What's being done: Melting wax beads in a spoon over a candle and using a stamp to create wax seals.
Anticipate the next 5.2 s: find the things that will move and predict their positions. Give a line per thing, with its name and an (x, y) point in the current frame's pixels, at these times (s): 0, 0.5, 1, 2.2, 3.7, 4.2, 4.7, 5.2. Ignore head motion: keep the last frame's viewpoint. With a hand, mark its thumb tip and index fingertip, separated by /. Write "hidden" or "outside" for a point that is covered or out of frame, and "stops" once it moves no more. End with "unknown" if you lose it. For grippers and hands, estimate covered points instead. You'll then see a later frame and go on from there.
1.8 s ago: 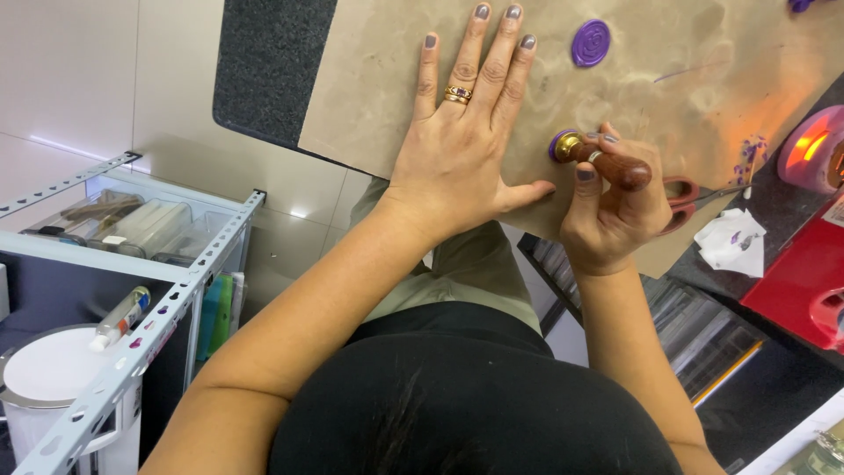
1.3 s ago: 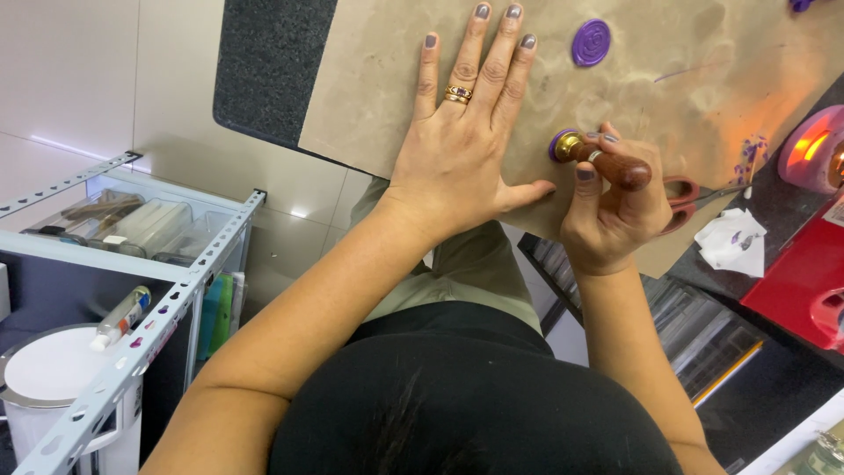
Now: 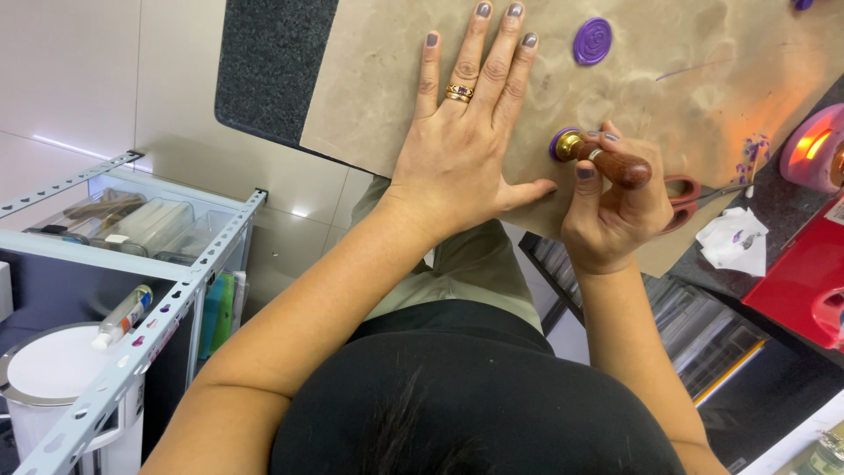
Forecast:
left hand: (556, 186)/(533, 37) (556, 185)/(533, 38) (556, 186)/(533, 37) (558, 186)/(533, 36) (560, 91)/outside (577, 114)/outside (584, 114)/outside (587, 114)/outside
right hand: (592, 160)/(602, 145) (592, 160)/(604, 145) (591, 159)/(604, 145) (578, 186)/(653, 128) (591, 80)/(583, 58) (571, 52)/(567, 42) (591, 57)/(601, 62) (561, 39)/(540, 42)

